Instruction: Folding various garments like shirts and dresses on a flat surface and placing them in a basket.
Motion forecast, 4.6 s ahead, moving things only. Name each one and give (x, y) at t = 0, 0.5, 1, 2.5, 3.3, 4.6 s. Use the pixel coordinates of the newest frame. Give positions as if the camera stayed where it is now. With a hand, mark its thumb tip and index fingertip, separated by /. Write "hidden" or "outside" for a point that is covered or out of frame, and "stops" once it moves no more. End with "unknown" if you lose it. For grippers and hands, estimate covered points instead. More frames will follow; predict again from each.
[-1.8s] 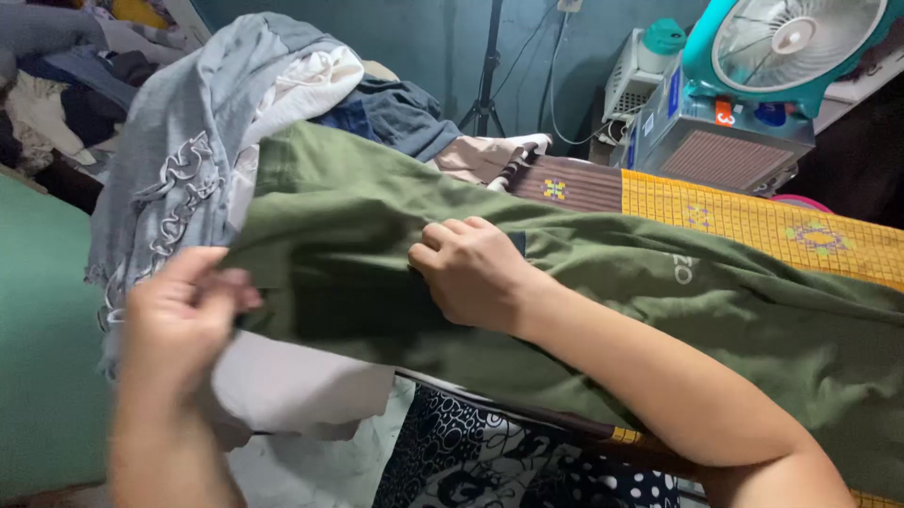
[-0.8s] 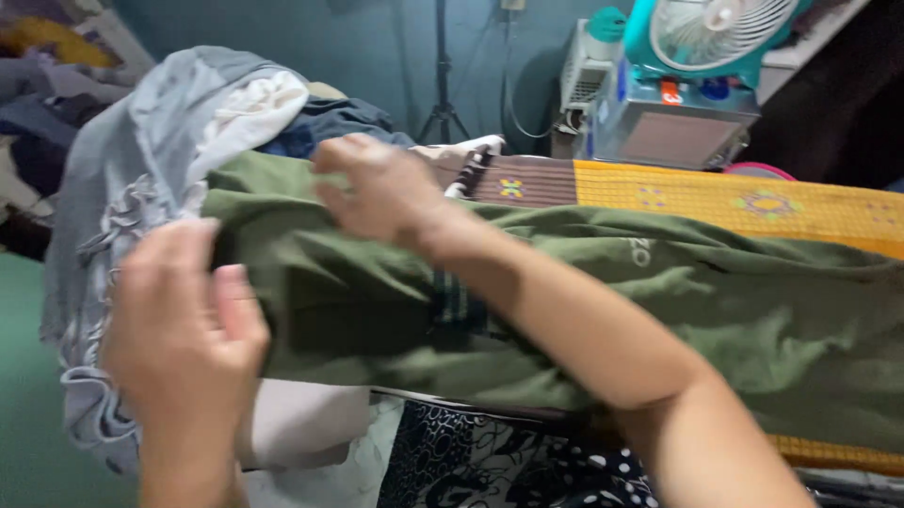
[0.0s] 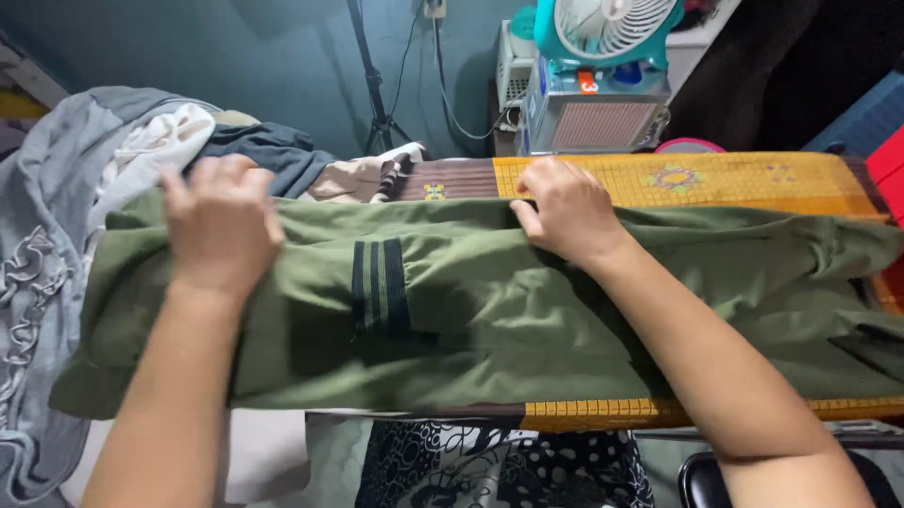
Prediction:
olive green long-sleeved shirt: (487, 303) (479, 328) (472, 300) (593, 290) (652, 297) (647, 283)
left hand: (264, 204)/(266, 189) (354, 254)/(358, 213) (145, 315)/(97, 285) (380, 261)/(369, 201) (552, 274)/(556, 216) (444, 365)/(501, 335)
right hand: (517, 209)/(525, 195) (435, 270)/(418, 216) (235, 330)/(231, 249) (431, 259)/(440, 185) (697, 298)/(735, 220) (748, 343)/(744, 328)

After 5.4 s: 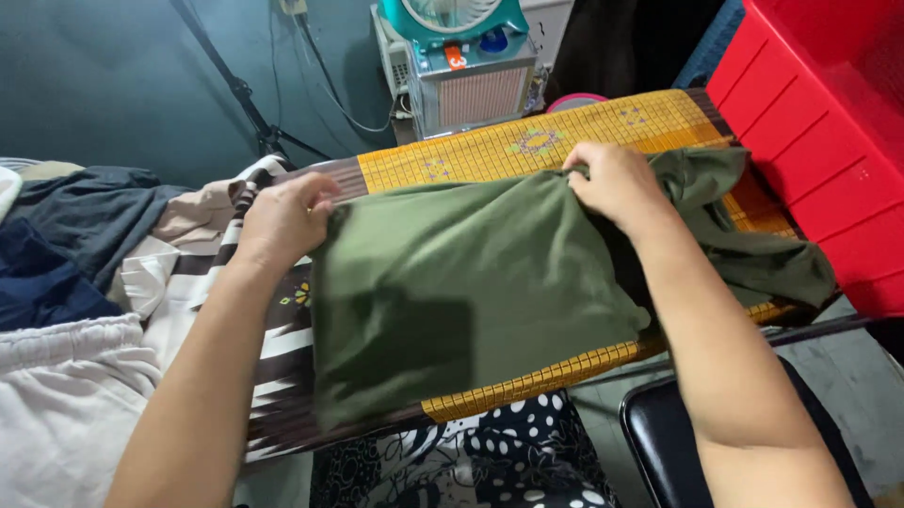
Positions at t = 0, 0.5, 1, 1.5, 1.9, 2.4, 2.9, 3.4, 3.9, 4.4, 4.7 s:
olive green long-sleeved shirt: (516, 275) (517, 298) (515, 284) (540, 290) (537, 281) (477, 284) (453, 294) (457, 282) (451, 254) (403, 306) (399, 293)
left hand: (328, 209)/(336, 189) (315, 216)/(323, 210) (390, 176)/(392, 181) (644, 180)/(639, 162) (643, 168)/(673, 143) (483, 153)/(488, 146) (435, 127)/(433, 178) (410, 210)/(439, 191) (394, 342)/(378, 270) (359, 427)/(388, 388) (284, 255)/(284, 221)
right hand: (570, 177)/(568, 169) (489, 255)/(479, 199) (580, 215)/(589, 163) (732, 279)/(765, 237) (744, 266)/(752, 244) (531, 316)/(530, 308) (618, 310)/(624, 268) (588, 271)/(589, 205) (463, 58)/(485, 42) (331, 207)/(290, 151) (454, 256)/(453, 178)

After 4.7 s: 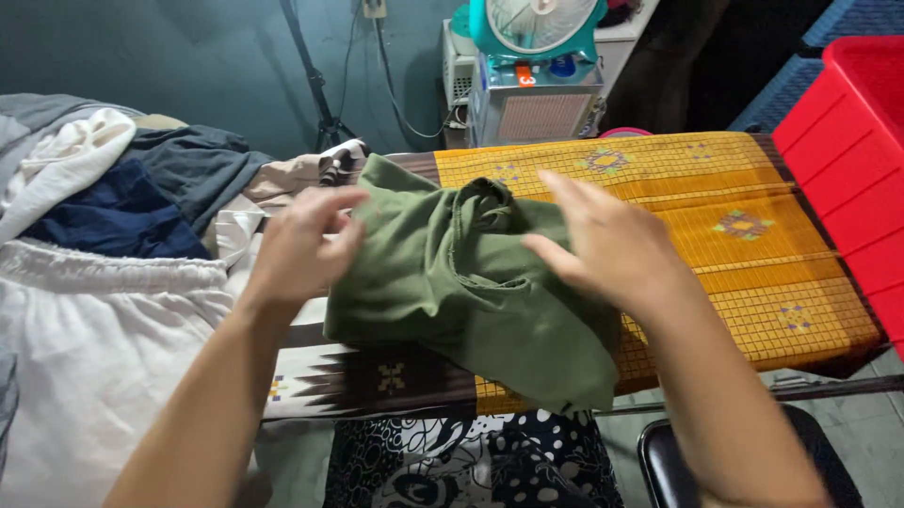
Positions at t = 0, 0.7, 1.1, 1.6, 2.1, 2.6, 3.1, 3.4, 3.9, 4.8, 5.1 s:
olive green long-sleeved shirt: (473, 275) (478, 251) (468, 263) (468, 269) (420, 265) (385, 292) (412, 280) (446, 263) (482, 253) (497, 257) (486, 265)
left hand: (365, 227)/(370, 196) (350, 236)/(326, 179) (433, 274)/(397, 217) (452, 287)/(422, 210) (319, 307)/(307, 257) (224, 352)/(197, 319) (388, 318)/(385, 269) (471, 244)/(474, 201) (846, 242)/(874, 152) (638, 316)/(635, 287) (655, 363)/(654, 331)
right hand: (533, 247)/(540, 176) (591, 172)/(576, 99) (519, 250)/(533, 235) (463, 200)/(462, 180) (349, 138)/(331, 134) (304, 239)/(321, 200) (369, 210)/(365, 200) (469, 133)/(461, 104) (870, 123)/(848, 107) (817, 289)/(788, 257) (845, 331)/(814, 293)

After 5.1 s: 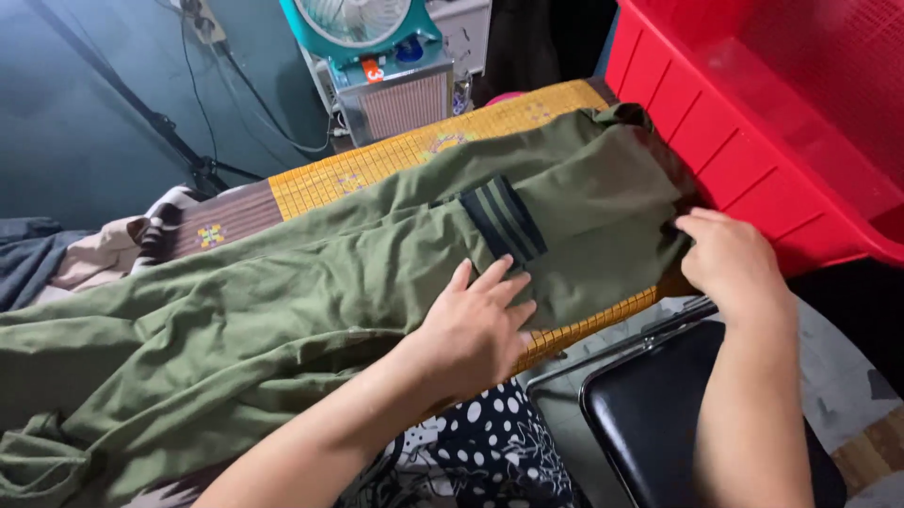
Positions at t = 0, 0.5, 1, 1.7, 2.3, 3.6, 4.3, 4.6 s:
olive green long-sleeved shirt: (367, 282) (334, 305) (360, 319) (344, 286) (311, 296) (455, 234) (475, 255) (490, 229)
left hand: (532, 341)/(533, 306) (463, 332)/(448, 257) (110, 454)/outside outside/(4, 480) (145, 374)/(164, 290) (624, 285)/(601, 213) (362, 385)/(369, 325) (342, 387)/(345, 378)
right hand: (708, 253)/(680, 223) (627, 209)/(609, 165) (232, 294)/(186, 268) (46, 334)/(32, 315) (224, 171)/(211, 151) (559, 146)/(547, 122) (451, 168)/(441, 138) (326, 223)/(336, 218)

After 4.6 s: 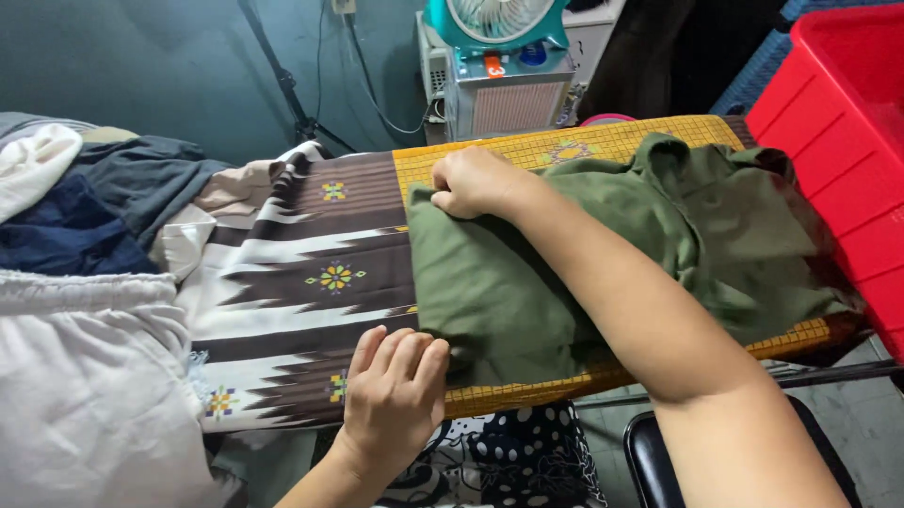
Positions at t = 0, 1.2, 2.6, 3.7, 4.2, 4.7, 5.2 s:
olive green long-sleeved shirt: (607, 240) (582, 244) (573, 280) (561, 283) (580, 242) (464, 275) (425, 277)
left hand: (439, 355)/(444, 347) (470, 396)/(454, 321) (372, 196)/(378, 191) (390, 327)/(377, 274) (410, 326)/(416, 271) (247, 322)/(279, 286) (241, 309)/(232, 261)
right hand: (436, 199)/(444, 196) (413, 274)/(388, 238) (592, 175)/(595, 182) (556, 213)/(558, 175) (441, 215)/(448, 198) (330, 198)/(326, 178) (305, 227)/(295, 188)

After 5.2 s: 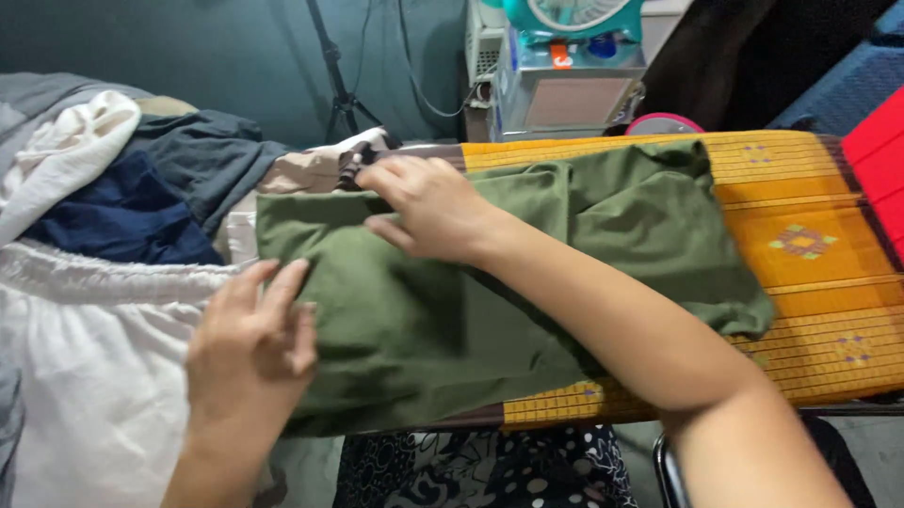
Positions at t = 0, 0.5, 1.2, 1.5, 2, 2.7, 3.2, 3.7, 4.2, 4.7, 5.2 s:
olive green long-sleeved shirt: (494, 289) (466, 284) (469, 279) (477, 275) (469, 286) (441, 282) (437, 281) (448, 285) (445, 271) (433, 272) (436, 283)
left hand: (307, 312)/(301, 261) (607, 358)/(600, 283) (749, 325)/(749, 320) (731, 333)/(736, 328) (634, 344)/(617, 357) (539, 372)/(497, 349) (485, 355)/(491, 361) (481, 405)/(498, 412) (506, 327)/(489, 322) (506, 349)/(503, 319) (389, 222)/(387, 205)
right hand: (370, 226)/(362, 185) (625, 183)/(616, 160) (665, 168)/(682, 164) (666, 178)/(665, 142) (580, 124)/(574, 79) (562, 238)/(583, 248) (609, 345)/(613, 340) (670, 364)/(655, 363) (519, 310)/(503, 240) (518, 228)/(507, 194) (467, 268)/(468, 205)

